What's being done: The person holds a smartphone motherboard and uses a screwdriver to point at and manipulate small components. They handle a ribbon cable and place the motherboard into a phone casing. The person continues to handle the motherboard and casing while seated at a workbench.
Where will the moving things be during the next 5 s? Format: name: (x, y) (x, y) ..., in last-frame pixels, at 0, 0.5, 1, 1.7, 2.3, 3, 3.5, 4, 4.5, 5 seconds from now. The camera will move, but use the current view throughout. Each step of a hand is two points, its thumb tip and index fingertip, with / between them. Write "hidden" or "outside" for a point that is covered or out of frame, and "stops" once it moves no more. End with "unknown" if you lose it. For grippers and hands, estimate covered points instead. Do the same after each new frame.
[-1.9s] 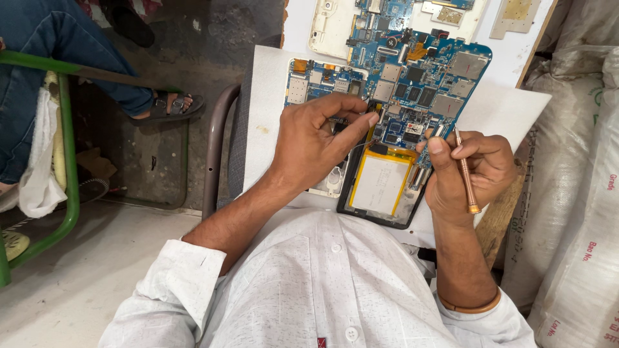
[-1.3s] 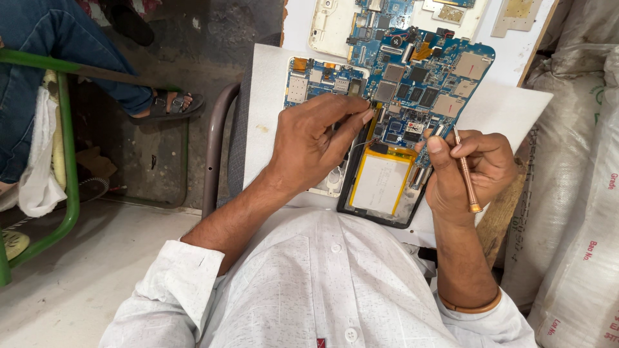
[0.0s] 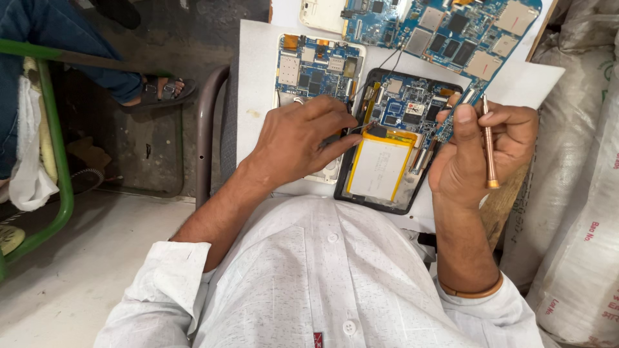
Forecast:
blue L-shaped motherboard: (464, 34) (462, 35) (463, 37) (505, 37) (485, 40) (482, 40) (479, 42) (484, 34) (487, 28) (483, 29)
copper precision screwdriver: (489, 147) (491, 145) (493, 144) (521, 136) (512, 134) (512, 137) (511, 138) (515, 135) (514, 140) (509, 143)
thin gray cable with small connector: (356, 129) (361, 127) (353, 132) (357, 126) (351, 130) (348, 132) (347, 132) (325, 129) (315, 117) (319, 97)
left hand: (357, 137)/(351, 123) (351, 131)/(346, 125) (345, 126)/(343, 124) (351, 137)/(350, 122) (353, 131)/(349, 126) (347, 134)/(363, 112) (353, 128)/(370, 110) (297, 132)/(309, 105) (259, 110)/(269, 89) (276, 90)/(272, 67)
right hand: (466, 111)/(489, 117) (467, 108)/(486, 120) (470, 108)/(489, 118) (500, 100)/(517, 115) (490, 102)/(502, 118) (490, 103)/(501, 120) (489, 102)/(501, 117) (489, 102)/(506, 113) (491, 109)/(506, 123) (479, 112)/(499, 129)

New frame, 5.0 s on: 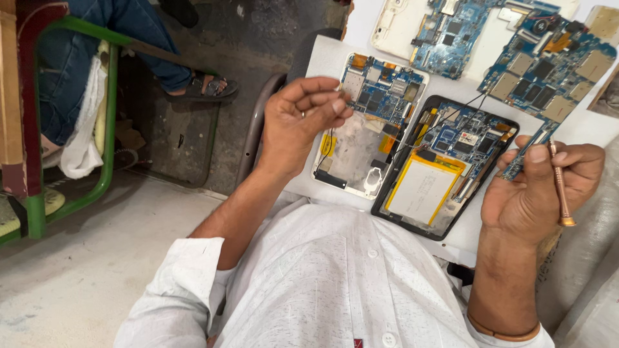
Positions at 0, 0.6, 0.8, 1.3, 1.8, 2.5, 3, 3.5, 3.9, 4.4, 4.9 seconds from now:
blue L-shaped motherboard: (549, 72) (539, 74) (540, 73) (529, 75) (526, 72) (522, 74) (520, 72) (515, 76) stops
copper precision screwdriver: (560, 186) (556, 186) (557, 186) (550, 184) (550, 182) stops
thin gray cable with small connector: (379, 114) (377, 119) (379, 122) (376, 131) (376, 132) (374, 130) (376, 147) (383, 151) (378, 162) (384, 162) (398, 178)
left hand: (337, 102)/(336, 80) (337, 91)/(342, 86) (336, 93)/(339, 90) (340, 98)/(346, 86) (349, 107)/(343, 90) (333, 97)/(337, 66) (337, 104)/(349, 78) (332, 116)/(351, 98) (329, 158)/(335, 143) (366, 184)/(362, 172) (381, 208)/(396, 200)
right hand: (533, 151)/(550, 171) (530, 150)/(547, 170) (530, 151)/(547, 172) (526, 147)/(547, 164) (522, 143)/(542, 160) (522, 147)/(541, 159) (520, 146)/(540, 158) stops

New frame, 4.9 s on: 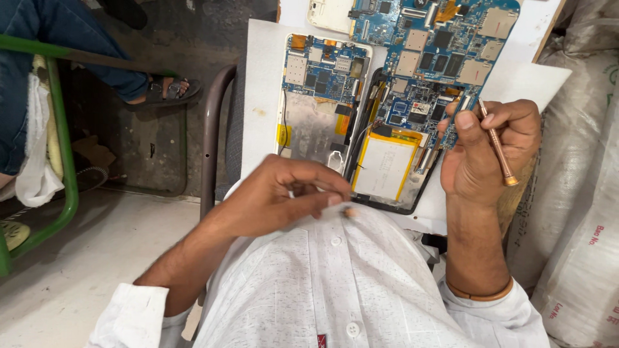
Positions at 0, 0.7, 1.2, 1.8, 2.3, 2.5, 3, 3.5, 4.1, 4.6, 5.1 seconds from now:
blue L-shaped motherboard: (453, 43) (450, 47) (435, 55) (393, 72) (394, 72) (391, 73) (380, 85) (374, 86) stops
copper precision screwdriver: (497, 145) (497, 147) (487, 153) (441, 160) (440, 161) (440, 162) (434, 168) (439, 166) (435, 166) (435, 165) (441, 166)
thin gray cable with small connector: (350, 166) (351, 158) (354, 154) stops
left hand: (337, 199)/(351, 189) (345, 186)/(347, 179) (349, 140)/(348, 134) (340, 85)/(341, 46) (340, 88)/(340, 50) (339, 88)/(337, 45) (344, 83)/(342, 47) (346, 95)/(340, 60) (339, 86)/(336, 72) (341, 88)/(336, 58) (338, 88)/(334, 62)
right hand: (465, 115)/(489, 124) (464, 117)/(485, 126) (455, 124)/(474, 133) (408, 134)/(426, 136) (406, 136)/(425, 138) (406, 137)/(423, 138) (398, 142)/(416, 145) (404, 143)/(420, 145) (401, 143)/(418, 144) (401, 143)/(417, 144) (407, 142)/(423, 143)

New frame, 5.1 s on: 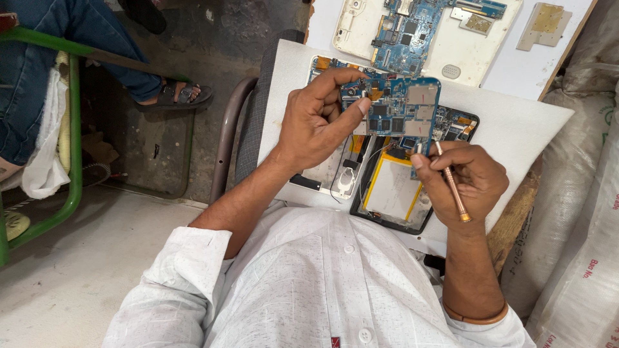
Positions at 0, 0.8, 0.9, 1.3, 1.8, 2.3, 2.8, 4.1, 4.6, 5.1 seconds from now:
blue L-shaped motherboard: (393, 106) (399, 93) (399, 91) (368, 93) (383, 94) (384, 93) (384, 95) (385, 91) (393, 90) (282, 58)
copper precision screwdriver: (452, 184) hidden hidden hidden hidden (562, 193) (548, 238) (527, 195) (522, 200) (536, 188)
white foam sheet: (402, 150) (402, 150) (402, 150) (402, 150) (402, 150) (402, 150) (402, 150) (393, 161) (395, 166) (391, 176)
left hand: (363, 103)/(360, 79) (367, 96)/(366, 69) (364, 94)/(363, 69) (338, 97)/(335, 72) (356, 98)/(354, 73) (355, 95)/(350, 72) (357, 91)/(353, 69) (358, 90)/(360, 67) (366, 80)/(368, 54) (254, 61)/(268, 59)
right hand: (420, 159)/(436, 162) (417, 129)/(440, 133) (405, 119)/(429, 125) (425, 125)/(452, 133) (506, 178)/(537, 195) (510, 157)/(564, 176) (493, 213)/(548, 220) (510, 162)/(525, 163) (494, 165)/(516, 163) (507, 158)/(504, 149)

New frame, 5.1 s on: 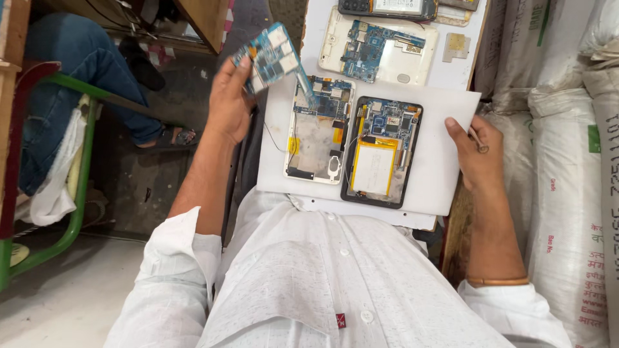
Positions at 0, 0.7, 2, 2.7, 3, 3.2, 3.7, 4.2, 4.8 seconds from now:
blue L-shaped motherboard: (269, 58) (283, 52) (360, 99) (368, 104) (359, 102) (361, 101) (369, 120) (295, 87) (268, 89)
copper precision screwdriver: (477, 139) (476, 123) (479, 126) (475, 116) (466, 123) (460, 123) (457, 125) (462, 123) (464, 123)
white foam sheet: (364, 143) (361, 134) (366, 127) stops
left hand: (248, 61)/(259, 61) (257, 55)/(268, 49) (337, 92)/(341, 77) (339, 97)/(344, 84) (339, 97)/(338, 72) (348, 102)/(345, 70) (353, 116)/(353, 97) (269, 73)/(270, 62) (239, 70)/(243, 71)
right hand: (450, 120)/(448, 116) (446, 99)/(442, 97) (475, 91)/(469, 89) (462, 82)/(459, 80) (454, 90)/(448, 82) (446, 90)/(446, 82) (438, 95)/(452, 97) (441, 93)/(447, 98) (445, 91)/(445, 101)

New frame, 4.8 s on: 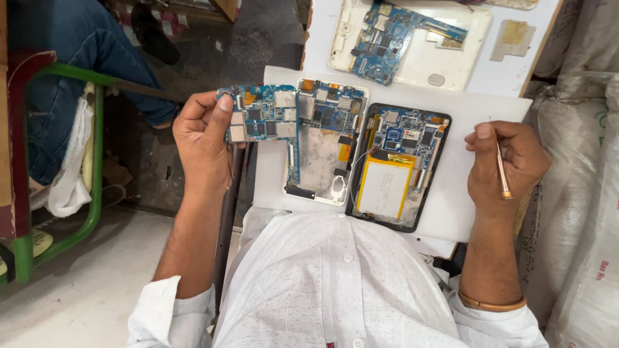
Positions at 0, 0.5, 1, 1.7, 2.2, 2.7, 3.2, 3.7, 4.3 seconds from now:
blue L-shaped motherboard: (263, 114) (445, 103) (541, 94) (485, 69) (476, 50) (435, 62) (424, 65) stops
copper precision screwdriver: (501, 169) (505, 157) (569, 175) (545, 118) (538, 110) (491, 114) (476, 115) (495, 115) (493, 116)
left hand: (225, 99)/(231, 98) (407, 99)/(411, 72) (348, 125)/(344, 94) (334, 156)/(321, 110) (330, 154)/(316, 107) (341, 121)/(334, 95) (348, 101)/(336, 79) (321, 136)/(298, 86) (325, 153)/(301, 97)
right hand: (482, 128)/(480, 136) (472, 126)/(474, 121) (560, 136)/(549, 136) (522, 88)/(524, 85) (508, 80)/(506, 72) (471, 82)/(482, 68) (452, 95)/(475, 66) (474, 81)/(490, 67) (472, 85)/(486, 69)

